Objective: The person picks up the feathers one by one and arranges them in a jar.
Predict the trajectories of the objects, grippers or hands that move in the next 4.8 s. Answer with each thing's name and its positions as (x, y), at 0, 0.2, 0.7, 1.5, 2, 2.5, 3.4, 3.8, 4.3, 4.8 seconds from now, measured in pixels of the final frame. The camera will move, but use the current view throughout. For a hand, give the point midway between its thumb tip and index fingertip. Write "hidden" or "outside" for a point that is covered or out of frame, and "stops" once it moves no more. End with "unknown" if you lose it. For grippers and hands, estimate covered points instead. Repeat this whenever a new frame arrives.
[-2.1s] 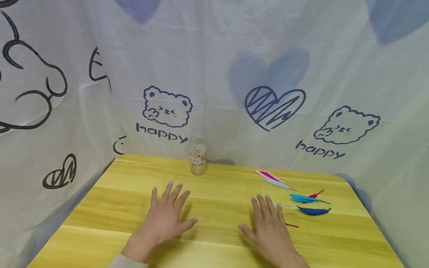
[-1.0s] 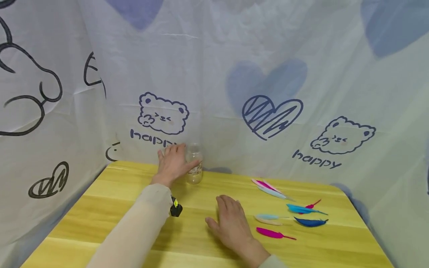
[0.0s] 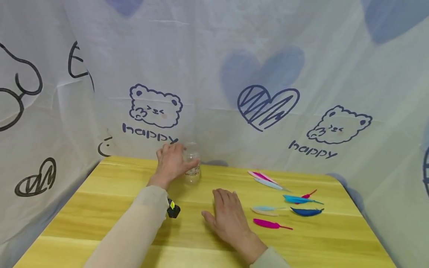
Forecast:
clear plastic jar: (192, 164) (194, 169) (199, 183) (206, 202) (208, 211) stops
left hand: (193, 154) (194, 160) (199, 172) (205, 191) (209, 198) (207, 201) (208, 198) stops
right hand: (208, 198) (208, 198) (210, 201) (211, 207) (213, 212) (212, 212) (213, 211) (213, 211) (229, 211) (260, 210)

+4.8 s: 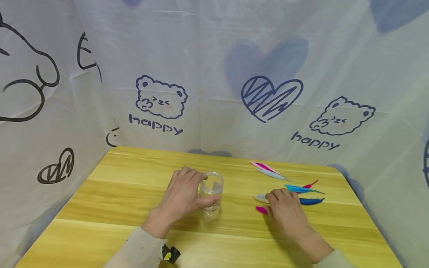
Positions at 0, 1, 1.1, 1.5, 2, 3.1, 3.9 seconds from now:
magenta feather: (263, 211) (271, 214) (271, 213) (271, 212) (269, 211) (267, 209) (261, 200)
right hand: (262, 199) (274, 207) (273, 207) (275, 207) (275, 207) (270, 207) (264, 195)

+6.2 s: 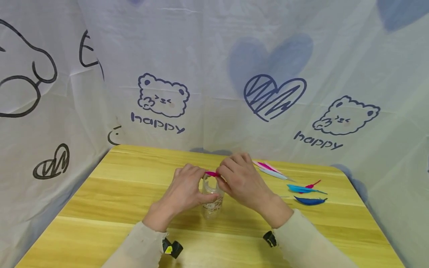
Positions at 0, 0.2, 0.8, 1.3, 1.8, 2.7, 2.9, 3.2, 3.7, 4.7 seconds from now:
magenta feather: (214, 174) (214, 175) (207, 192) stops
cream feather: (267, 201) (267, 201) (267, 201) (267, 201) (267, 201) (267, 201) (268, 201) (267, 202) (263, 204) (264, 192)
right hand: (217, 172) (218, 173) (217, 173) (223, 170) (257, 175) (276, 195) (276, 197) (273, 200) (267, 203) (271, 192)

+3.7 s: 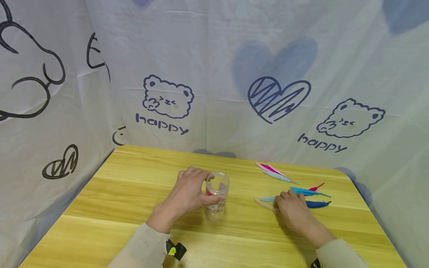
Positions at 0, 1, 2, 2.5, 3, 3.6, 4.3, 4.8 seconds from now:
cream feather: (267, 205) (267, 194) (262, 197) (263, 197) (261, 191) (253, 181) (226, 160) (212, 166)
right hand: (271, 205) (275, 194) (266, 197) (266, 195) (264, 188) (255, 179) (229, 166) (216, 170)

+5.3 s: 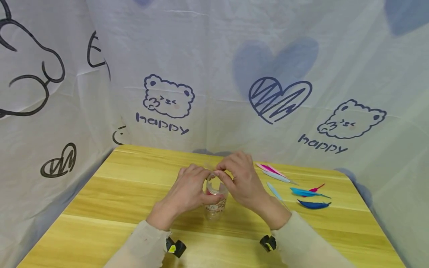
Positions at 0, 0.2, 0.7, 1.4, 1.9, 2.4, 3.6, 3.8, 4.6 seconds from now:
cream feather: (212, 175) (214, 177) (215, 182) (215, 187) hidden hidden hidden hidden hidden
right hand: (215, 171) (216, 173) (218, 175) (220, 175) (221, 172) (245, 172) (275, 191) (274, 192) (272, 196)

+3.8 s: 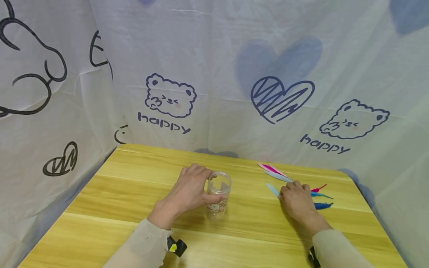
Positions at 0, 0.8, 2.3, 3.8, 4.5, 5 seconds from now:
light blue feather: (274, 191) (271, 196) (258, 184) (224, 164) (216, 168) (221, 172)
right hand: (276, 192) (274, 197) (261, 183) (227, 167) (219, 173) (223, 176)

